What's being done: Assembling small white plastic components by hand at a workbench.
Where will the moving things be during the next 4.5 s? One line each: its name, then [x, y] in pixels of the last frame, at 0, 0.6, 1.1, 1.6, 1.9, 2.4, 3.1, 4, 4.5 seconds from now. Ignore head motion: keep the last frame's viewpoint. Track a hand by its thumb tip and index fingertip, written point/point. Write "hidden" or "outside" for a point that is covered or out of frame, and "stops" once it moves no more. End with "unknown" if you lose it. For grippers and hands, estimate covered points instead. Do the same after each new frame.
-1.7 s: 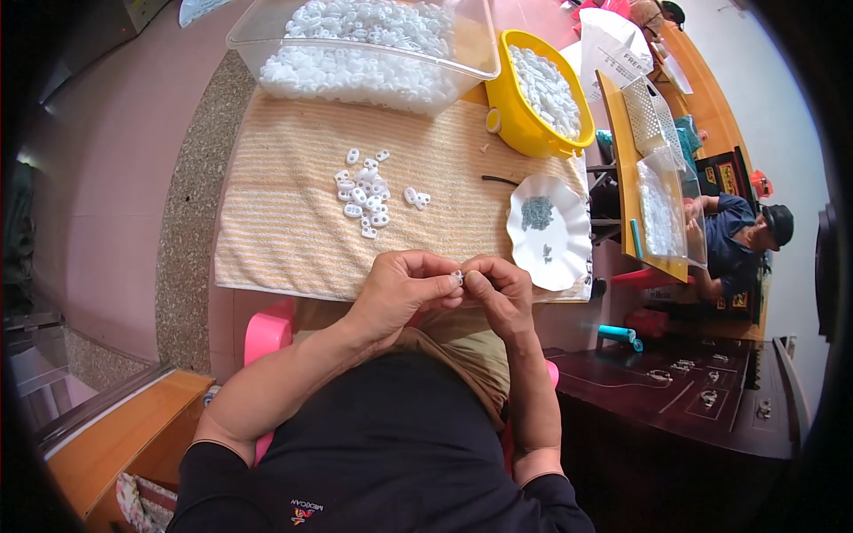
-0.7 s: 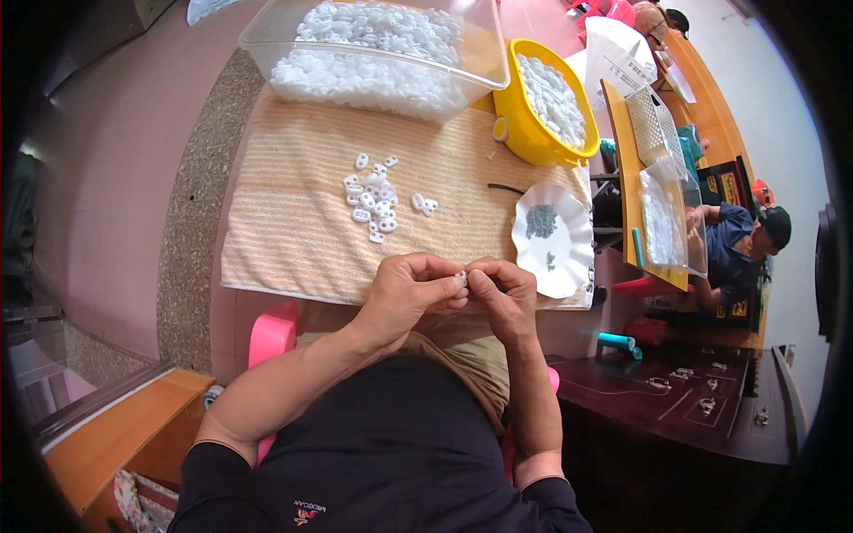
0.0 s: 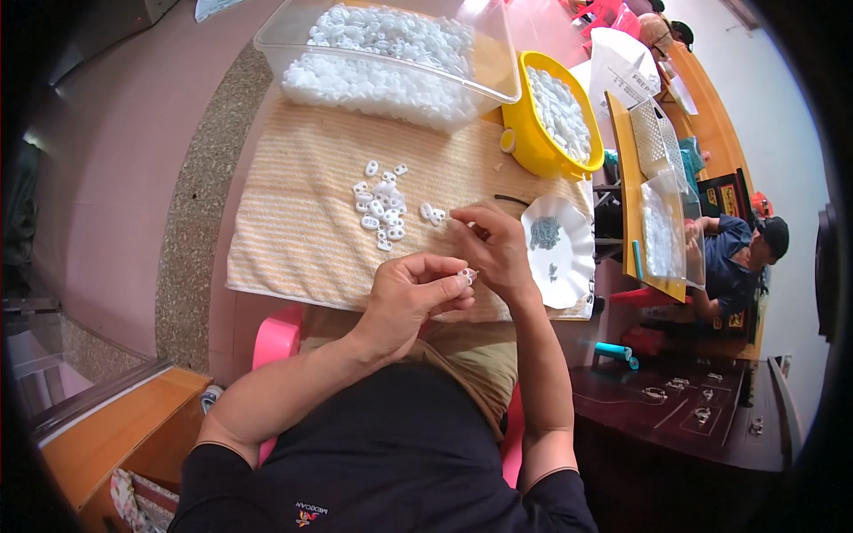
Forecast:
small white plastic insert: [468, 276] [469, 275] [464, 273] [462, 271] [460, 270] [453, 268] [450, 273] stops
white oval plastic housing: [425, 211] hidden hidden hidden hidden [468, 259] [467, 267] stops
right hand: [457, 228]/[456, 219] [425, 227]/[425, 217] [458, 248]/[455, 231] [462, 251]/[461, 235] [462, 255]/[459, 236] [466, 268]/[465, 246] [467, 279]/[462, 253] stops

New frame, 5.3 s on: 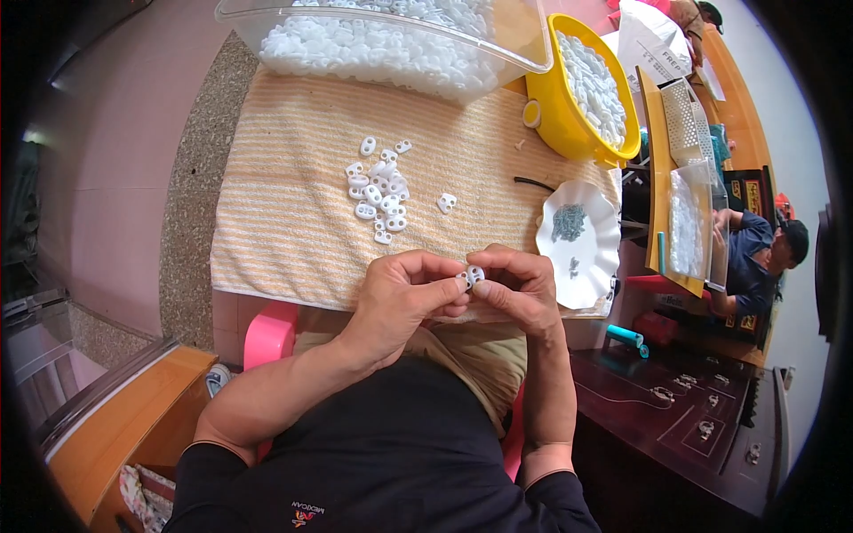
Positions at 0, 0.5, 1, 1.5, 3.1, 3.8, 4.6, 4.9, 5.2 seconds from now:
small white plastic insert: [444, 205] [444, 205] [444, 205] [444, 205] [444, 205] [444, 205] [463, 237] [472, 250] [480, 265]
left hand: [460, 279]/[462, 271] [461, 281]/[464, 276] [464, 281]/[471, 275] [470, 285]/[462, 286] [469, 280]/[469, 283] [477, 286]/[467, 291] [473, 279]/[466, 283] [466, 268]/[462, 272] [470, 273]/[476, 271]
right hand: [477, 289]/[470, 259] [478, 293]/[469, 263] [483, 293]/[474, 263] [493, 301]/[482, 264] [578, 189]/[577, 182] [461, 217]/[460, 194] [470, 215]/[467, 200] [490, 227]/[488, 215] [479, 269]/[481, 257]

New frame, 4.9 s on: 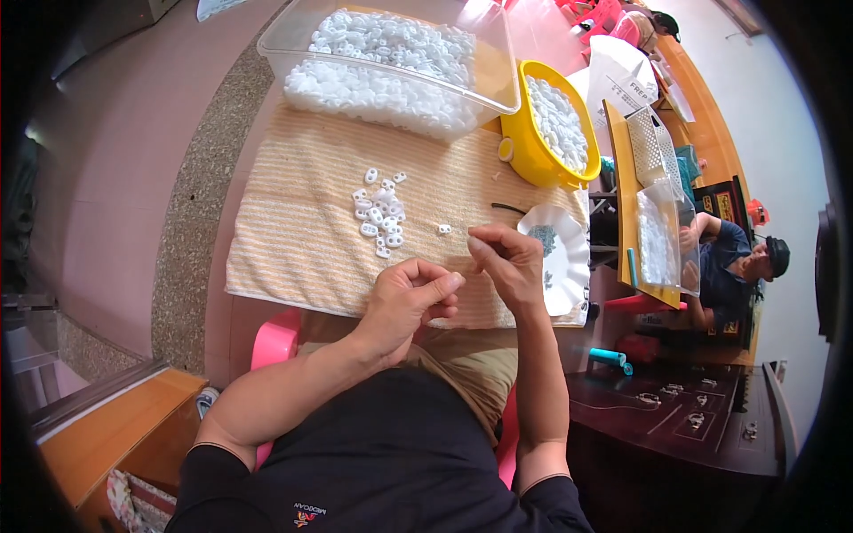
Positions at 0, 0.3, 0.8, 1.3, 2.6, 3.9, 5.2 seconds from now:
small white plastic insert: [459, 262] [467, 273] [469, 283] [480, 308] [475, 304] [465, 294] [467, 297]
left hand: [454, 275]/[451, 279] [458, 277]/[463, 278] [455, 281]/[463, 283] [470, 308]/[467, 303] [468, 309]/[469, 299] [461, 297]/[462, 289] [462, 297]/[466, 289]
right hand: [473, 244]/[471, 234] [466, 278]/[466, 268] [469, 288]/[467, 281] [483, 312]/[477, 301] [556, 273]/[556, 264] [507, 283]/[506, 276] [476, 298]/[472, 293]

